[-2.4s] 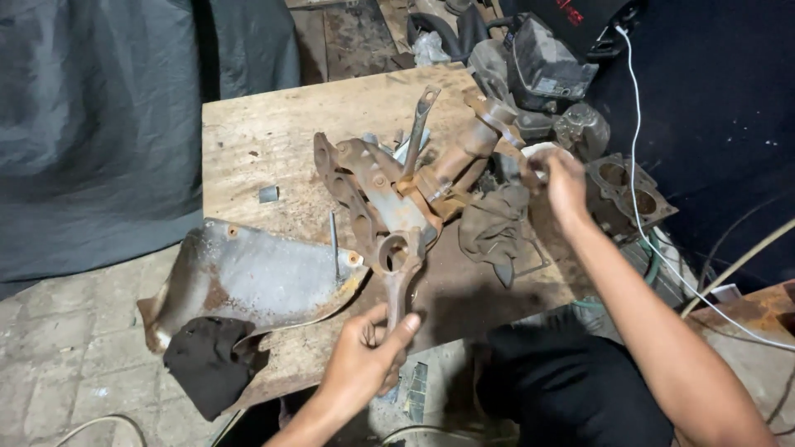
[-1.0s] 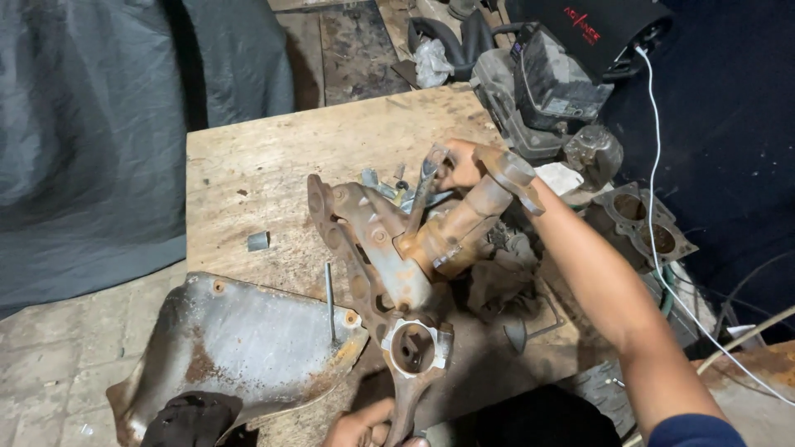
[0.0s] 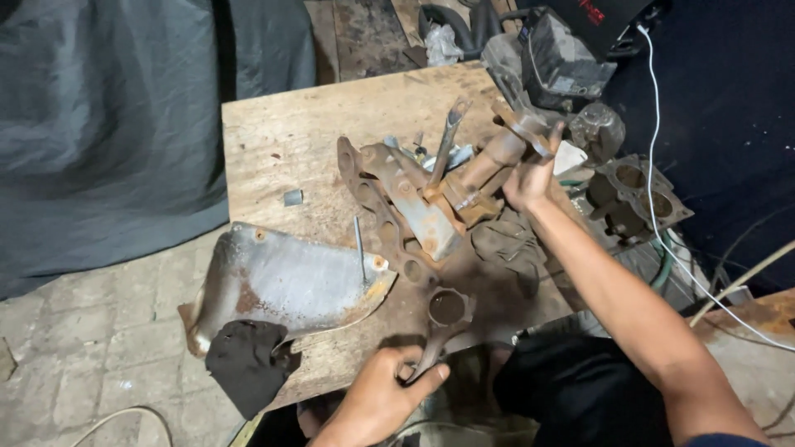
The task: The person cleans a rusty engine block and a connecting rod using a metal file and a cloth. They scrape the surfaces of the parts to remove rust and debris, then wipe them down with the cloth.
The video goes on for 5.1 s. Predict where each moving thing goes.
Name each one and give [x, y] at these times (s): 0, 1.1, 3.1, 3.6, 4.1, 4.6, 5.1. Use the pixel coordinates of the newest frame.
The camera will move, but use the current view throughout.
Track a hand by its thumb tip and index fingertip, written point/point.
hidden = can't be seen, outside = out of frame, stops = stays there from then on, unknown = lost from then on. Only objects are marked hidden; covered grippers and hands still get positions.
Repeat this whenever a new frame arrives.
metal connecting rod: [437, 338] [423, 324] [434, 321] [429, 323] [431, 324] [436, 320] [439, 320]
left hand: [444, 376]/[427, 376] [425, 357]/[417, 369] [432, 347]/[412, 337] [427, 351]/[410, 339] [430, 349]/[408, 343] [433, 346]/[413, 334] [437, 346]/[417, 337]
right hand: [560, 127]/[512, 117] [517, 130]/[505, 128] [433, 182]/[400, 165] [430, 151]/[420, 123] [435, 168]/[415, 155] [453, 150]/[446, 134] [468, 122]/[435, 125]

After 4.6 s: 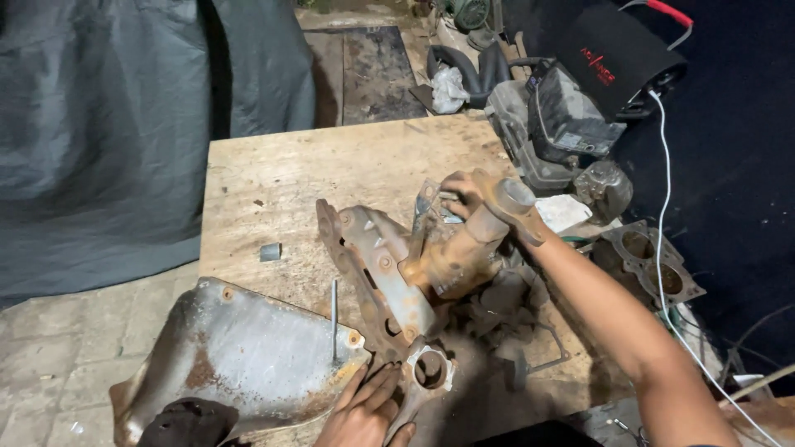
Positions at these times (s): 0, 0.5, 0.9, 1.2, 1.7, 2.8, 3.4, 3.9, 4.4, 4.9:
metal connecting rod: [417, 395] [421, 397] [424, 394] [424, 397] [425, 398] [427, 400] [427, 399] [428, 401] [418, 400] [415, 411]
left hand: [412, 430]/[391, 408] [415, 432]/[395, 415] [418, 433]/[398, 406] [418, 435]/[400, 406] [418, 436]/[399, 410] [414, 436]/[399, 415] [413, 435]/[397, 413] [416, 435]/[401, 407] [409, 432]/[407, 410] outside/[400, 425]
right hand: [451, 201]/[444, 184] [468, 177]/[433, 175] [446, 225]/[433, 210] [432, 213]/[428, 203] [445, 207]/[443, 199] [443, 209]/[439, 201] [454, 213]/[457, 201] [454, 206]/[456, 197] [517, 220]/[514, 208] [507, 294]/[505, 280]

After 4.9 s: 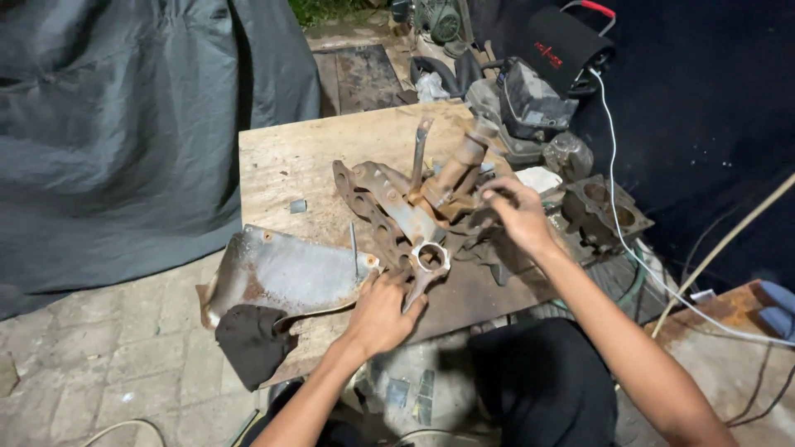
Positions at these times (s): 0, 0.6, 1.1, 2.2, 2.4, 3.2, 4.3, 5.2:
metal connecting rod: [422, 279] [403, 268] [413, 278] [455, 309] [458, 309] [437, 278] [415, 307] [404, 294]
small wire brush: hidden hidden hidden hidden hidden [526, 169] [454, 284] [444, 273]
left hand: [424, 300]/[412, 296] [407, 292]/[386, 301] [412, 304]/[391, 318] [431, 314]/[429, 312] [431, 315]/[429, 312] [431, 304]/[420, 300] [416, 334]/[410, 347] [387, 317]/[375, 307]
right hand: [482, 195]/[480, 187] [459, 242]/[457, 244] [472, 227]/[461, 218] [441, 168]/[438, 154] [427, 165]/[436, 157] [540, 155]/[546, 159] [459, 289]/[449, 280] [444, 282]/[438, 276]

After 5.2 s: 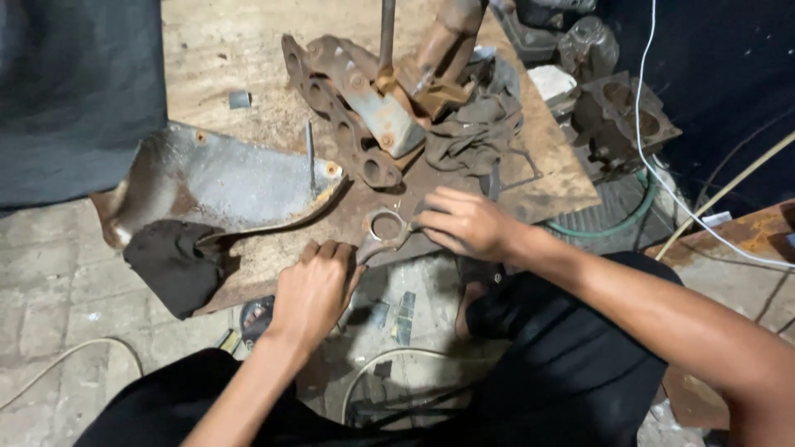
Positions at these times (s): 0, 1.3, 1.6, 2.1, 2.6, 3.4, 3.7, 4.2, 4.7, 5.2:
small wire brush: [425, 219] [419, 235] [417, 229] [421, 223] [411, 236] [409, 226] [411, 230] [414, 220] [410, 244] [413, 232]
left hand: [355, 270]/[342, 258] [364, 256]/[351, 246] [367, 254]/[353, 241] [366, 255]/[355, 241] [364, 255]/[353, 241] [363, 256]/[350, 245] [367, 252]/[354, 243] [367, 253]/[352, 242] stops
right hand: [424, 228]/[418, 221] [410, 248]/[415, 248] [418, 241]/[417, 237] [422, 235]/[418, 230] [412, 249]/[405, 241] [406, 241]/[405, 239] [406, 244]/[406, 240] [410, 235]/[408, 230] [406, 259]/[398, 254] [412, 253]/[396, 240]

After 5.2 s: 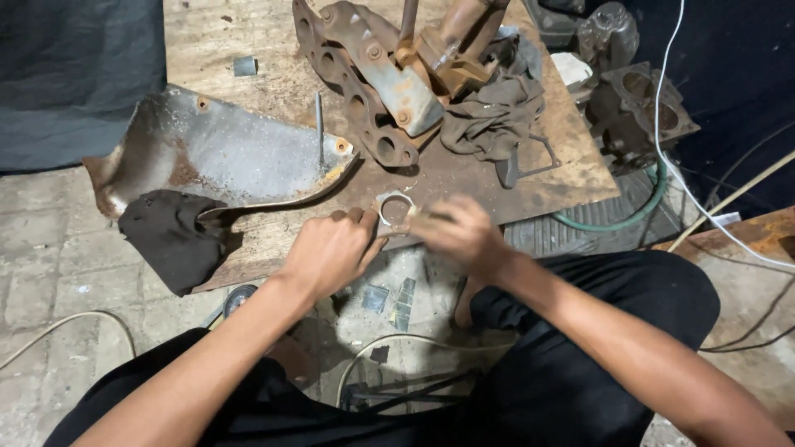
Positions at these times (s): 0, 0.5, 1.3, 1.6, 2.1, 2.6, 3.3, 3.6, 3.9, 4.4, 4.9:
small wire brush: [427, 216] [429, 209] [425, 225] [422, 221] [414, 234] [417, 222] [445, 217] [422, 228] [417, 230] [413, 233] [434, 220]
right hand: [425, 239]/[409, 224] [424, 230]/[411, 219] [428, 242]/[415, 235] [425, 237]/[413, 230] [424, 250]/[404, 242] [422, 240]/[407, 233] [431, 216]/[430, 203] [422, 241]/[412, 234] [420, 244]/[409, 236] [415, 243]/[411, 237] [427, 219]/[421, 214]

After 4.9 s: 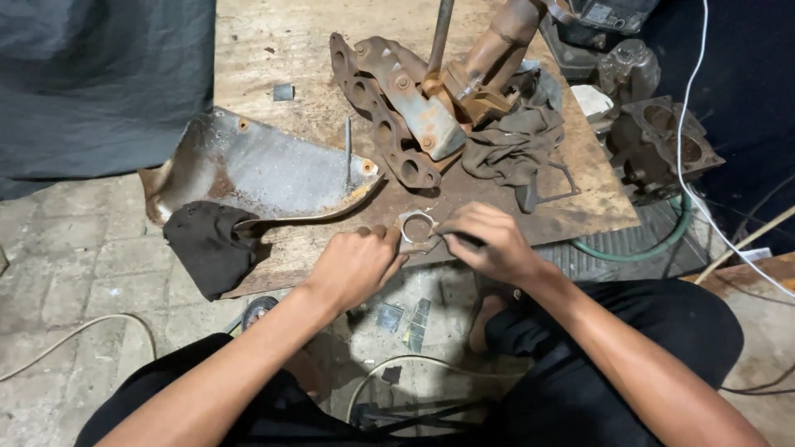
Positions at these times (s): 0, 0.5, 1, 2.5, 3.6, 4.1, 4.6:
metal connecting rod: [409, 243] [413, 243] [419, 247] [416, 256] stops
small wire brush: [452, 236] [436, 237] [454, 229] [436, 239] [433, 240] [438, 233] [447, 235]
left hand: [398, 258]/[386, 242] [424, 261]/[396, 263] [425, 277]/[397, 277] [425, 317]/[390, 323] [426, 324]/[389, 313] [429, 321]/[393, 306] [427, 320]/[393, 305]
right hand: [445, 235]/[440, 230] [436, 247]/[429, 237] [452, 238]/[443, 229] [443, 252]/[434, 239] [441, 258]/[429, 241] [442, 248]/[430, 231] [444, 245]/[433, 226]

